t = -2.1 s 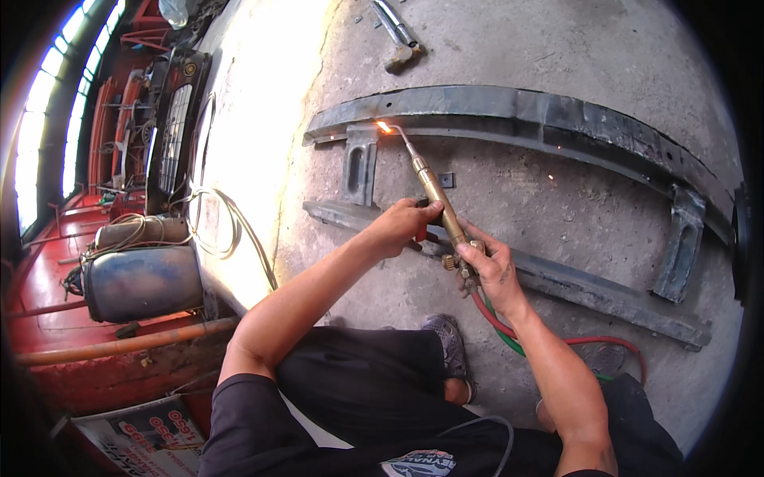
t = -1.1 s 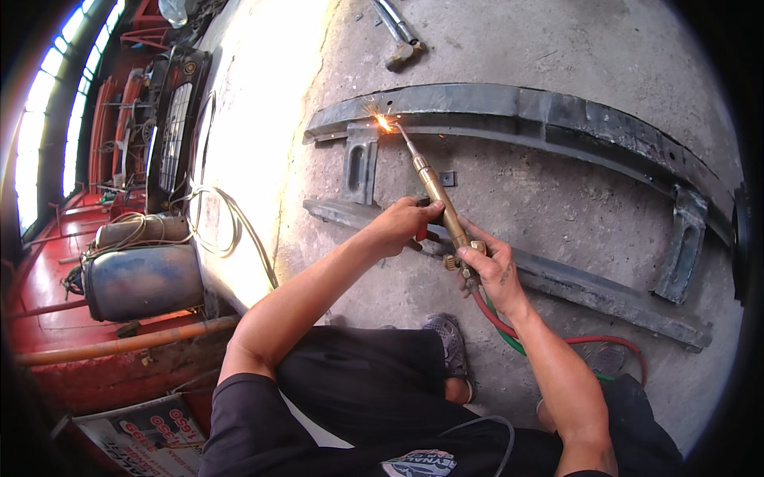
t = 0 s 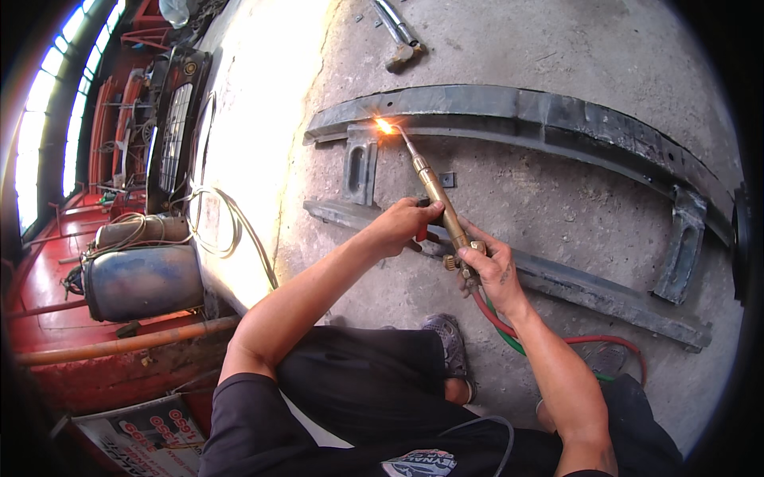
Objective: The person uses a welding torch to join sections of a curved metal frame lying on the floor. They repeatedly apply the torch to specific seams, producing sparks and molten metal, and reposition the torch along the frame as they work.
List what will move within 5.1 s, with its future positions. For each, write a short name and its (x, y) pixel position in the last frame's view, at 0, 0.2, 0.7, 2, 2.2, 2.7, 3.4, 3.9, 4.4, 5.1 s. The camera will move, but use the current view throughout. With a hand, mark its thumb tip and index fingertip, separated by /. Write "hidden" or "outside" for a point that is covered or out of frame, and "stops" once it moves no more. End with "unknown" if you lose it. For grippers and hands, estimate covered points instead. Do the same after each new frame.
brass welding torch: (441, 204) (440, 204) (440, 204) (440, 205) (442, 200) (439, 176) (435, 154) (437, 151) (440, 157) (479, 176)
curved gray metal bumper frame: (526, 120) (526, 120) (526, 120) (526, 120) (526, 120) (526, 120) (526, 120) (526, 120) (526, 120) (550, 146)
red-handled pliers: (421, 234) (421, 234) (421, 234) (421, 234) (425, 230) (435, 215) (449, 199) (450, 193) (445, 187) (461, 219)
left hand: (440, 201)/(440, 219) (440, 200)/(441, 218) (440, 200)/(439, 221) (440, 202)/(442, 218) (443, 201)/(442, 219) (443, 179)/(456, 203) (446, 158)/(468, 179) (448, 154)/(471, 176) (448, 169)/(462, 188) (483, 267)/(473, 267)
right hand: (466, 251)/(457, 220) (466, 252)/(457, 221) (467, 250)/(458, 220) (465, 250)/(457, 221) (467, 248)/(458, 220) (466, 228)/(466, 200) (473, 199)/(465, 169) (472, 194)/(467, 166) (469, 194)/(469, 167) (536, 233)/(534, 200)

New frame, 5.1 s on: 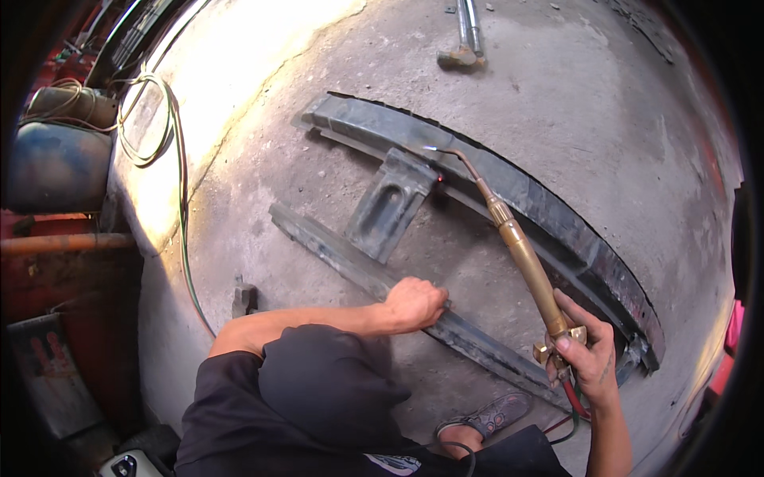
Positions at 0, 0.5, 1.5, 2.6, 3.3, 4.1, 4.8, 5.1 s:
brass welding torch: (521, 250) (514, 279) (520, 286) (515, 277) stops
curved gray metal bumper frame: (549, 223) (560, 236) stops
red-handled pliers: (470, 275) (470, 305) hidden hidden hidden hidden hidden hidden
left hand: (444, 308)/(431, 303) (493, 304)/(482, 316) (517, 338)/(542, 307) (518, 338)/(543, 309) (518, 338)/(538, 315) (517, 337)/(535, 317) stops
right hand: (560, 344)/(555, 299) (550, 364)/(549, 322) (556, 375)/(551, 332) (557, 374)/(553, 332) stops

